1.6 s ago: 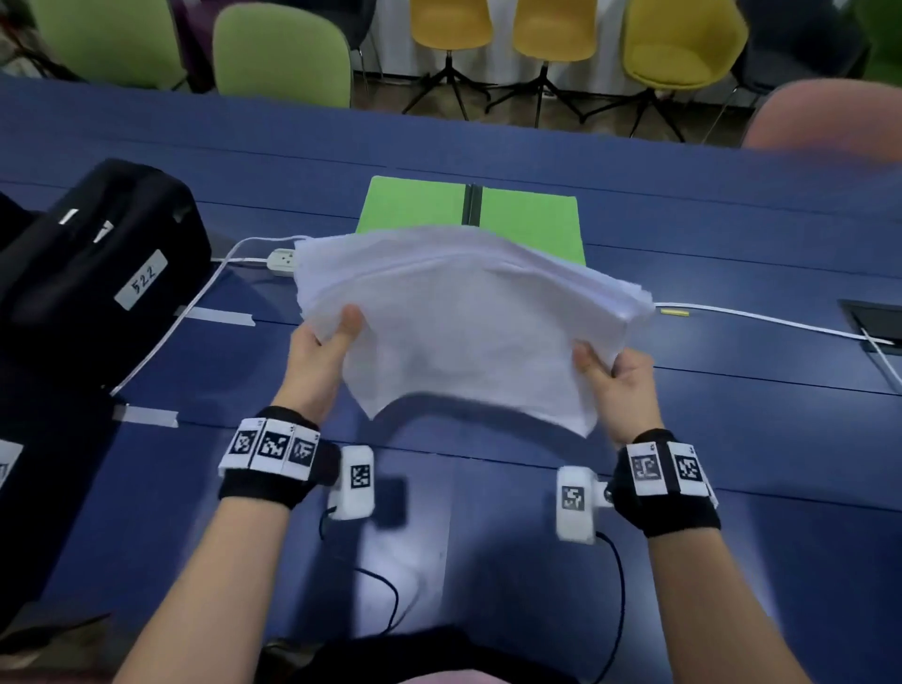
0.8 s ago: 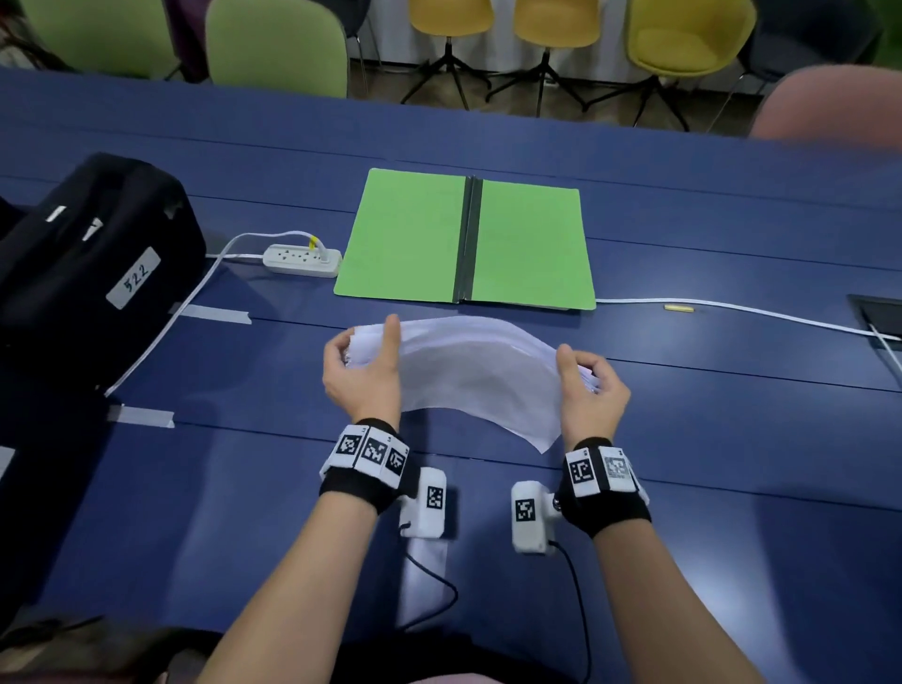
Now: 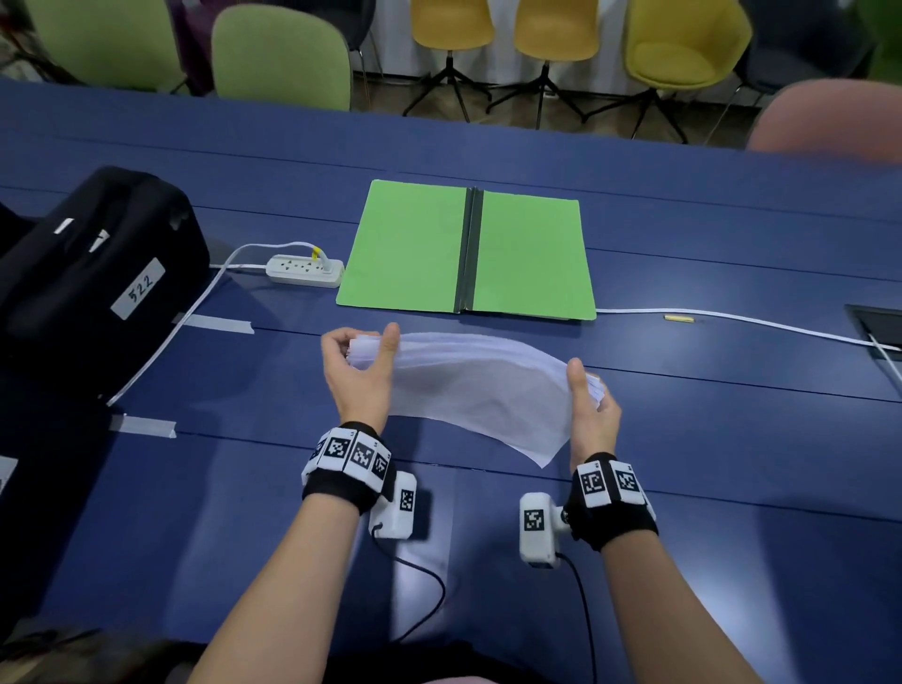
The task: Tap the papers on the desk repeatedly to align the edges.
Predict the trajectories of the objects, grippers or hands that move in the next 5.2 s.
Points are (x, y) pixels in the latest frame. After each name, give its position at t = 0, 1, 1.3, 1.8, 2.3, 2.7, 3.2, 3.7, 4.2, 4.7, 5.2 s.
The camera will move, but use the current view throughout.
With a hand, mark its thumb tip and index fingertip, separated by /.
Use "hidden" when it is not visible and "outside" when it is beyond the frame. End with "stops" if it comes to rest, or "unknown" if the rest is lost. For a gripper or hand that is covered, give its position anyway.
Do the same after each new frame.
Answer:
stack of white papers: (476, 389) (478, 392) (478, 389) (481, 391) (481, 352) (482, 409) (498, 364) (483, 383) (484, 374) (482, 388) (498, 395)
left hand: (391, 327)/(365, 336) (396, 332)/(374, 331) (381, 336)/(373, 337) (403, 340)/(359, 309) (401, 360)/(392, 344) (410, 367)/(399, 384) (414, 352)/(401, 329) (449, 363)/(437, 326) (418, 296)/(422, 312) (452, 367)/(446, 338) (456, 357)/(456, 341)
right hand: (569, 361)/(563, 378) (551, 409)/(563, 390) (549, 393)/(550, 391) (557, 388)/(554, 389) (569, 366)/(567, 360) (570, 394)/(574, 387) (568, 354)/(564, 358) (554, 369)/(547, 345) (584, 327)/(557, 325) (532, 400)/(542, 351) (585, 355)/(544, 357)

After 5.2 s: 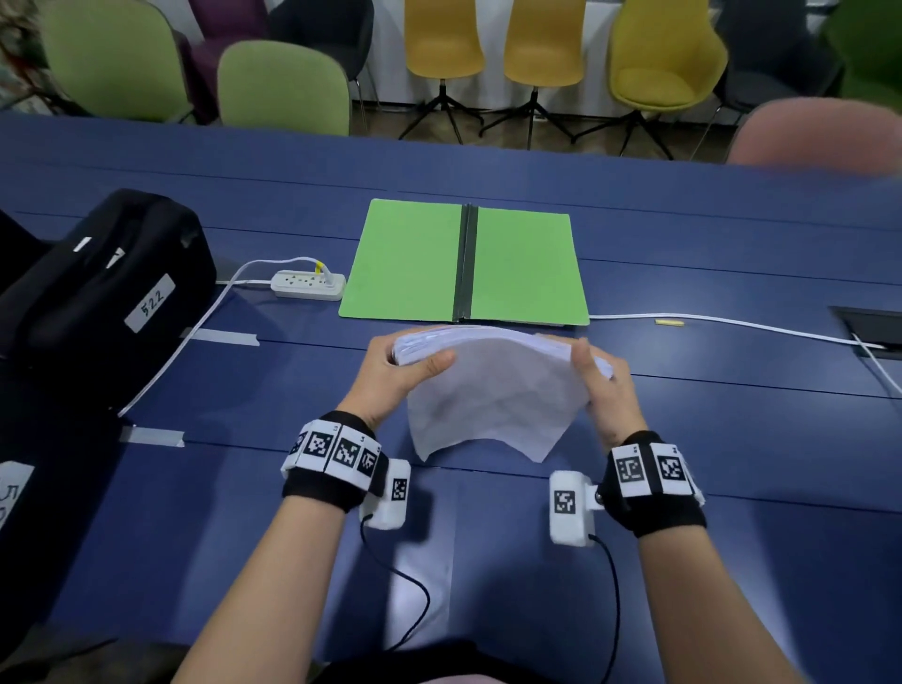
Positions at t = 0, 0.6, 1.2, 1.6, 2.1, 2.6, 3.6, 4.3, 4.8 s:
stack of white papers: (496, 388) (500, 376) (478, 432) (482, 418) (478, 394) (487, 410) (499, 342) (504, 395) (512, 381)
left hand: (456, 352)/(455, 340) (460, 346)/(457, 338) (453, 357)/(446, 369) (379, 399)/(379, 409) (415, 392)/(407, 376) (409, 392)/(404, 383) (416, 307)/(404, 270) (453, 329)/(420, 366) (479, 355)/(476, 355)
right hand: (574, 345)/(538, 352) (552, 344)/(557, 338) (513, 377)/(524, 371) (566, 371)/(568, 389) (549, 396)/(557, 385) (569, 387)/(575, 394) (569, 349)/(563, 364) (596, 322)/(563, 367) (572, 341)/(563, 352)

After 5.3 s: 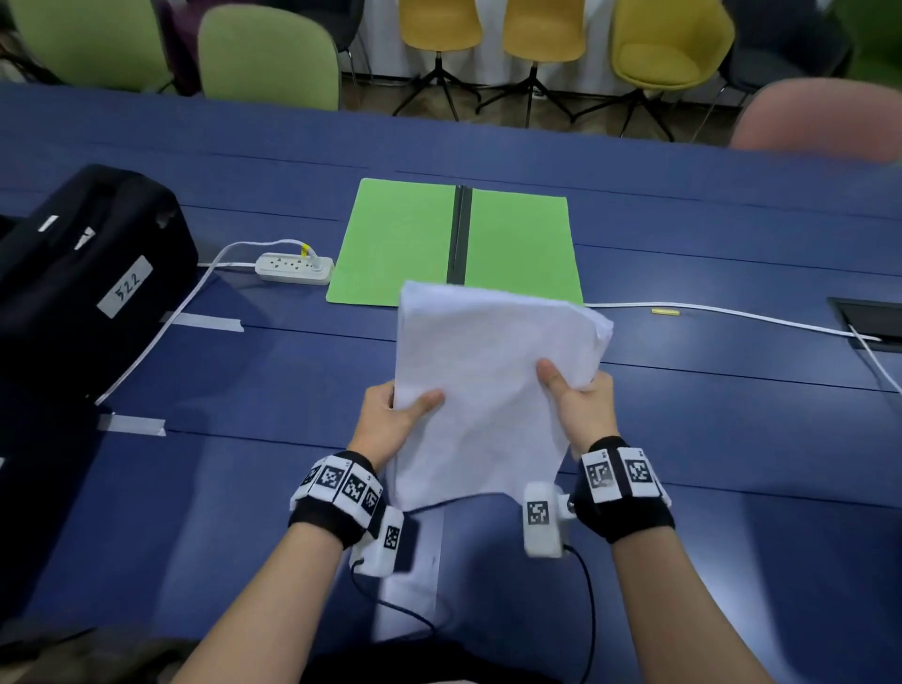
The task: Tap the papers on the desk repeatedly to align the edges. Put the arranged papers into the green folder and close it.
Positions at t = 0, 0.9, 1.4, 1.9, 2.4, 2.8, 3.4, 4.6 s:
stack of white papers: (486, 391) (407, 465) (404, 460) (378, 444) (396, 502) (426, 466) (517, 384) (514, 471)
green folder with black spine: (458, 243) (457, 231) (462, 254) (459, 395) (436, 469) stops
left hand: (440, 392)/(437, 388) (363, 439)/(351, 449) (355, 439)/(352, 447) (329, 431)/(330, 440) (353, 471)/(320, 476) (371, 441)/(370, 450) (484, 414)/(470, 397) (328, 467)/(268, 466)
right hand: (537, 362)/(538, 368) (569, 306)/(587, 309) (570, 338)/(582, 331) (598, 496)/(609, 487) (569, 549)/(600, 561) (503, 444)/(509, 442) (528, 436)/(547, 417) (551, 482)/(587, 480)

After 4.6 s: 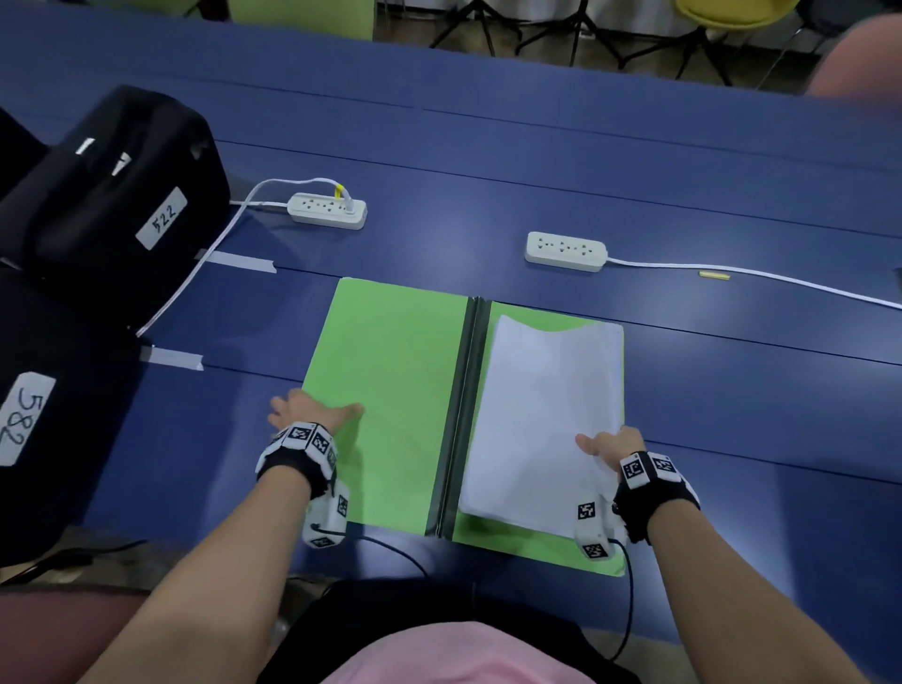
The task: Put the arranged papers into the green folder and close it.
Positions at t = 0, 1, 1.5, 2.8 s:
green folder with black spine: (462, 419) (460, 421) (460, 423) (551, 441)
left hand: (361, 409)/(302, 405) (346, 401)/(295, 399) (376, 371)/(384, 359) (496, 424)/(455, 404)
right hand: (582, 439)/(618, 440) (579, 444)/(582, 444) (580, 432)/(631, 404) (614, 461)/(616, 459)

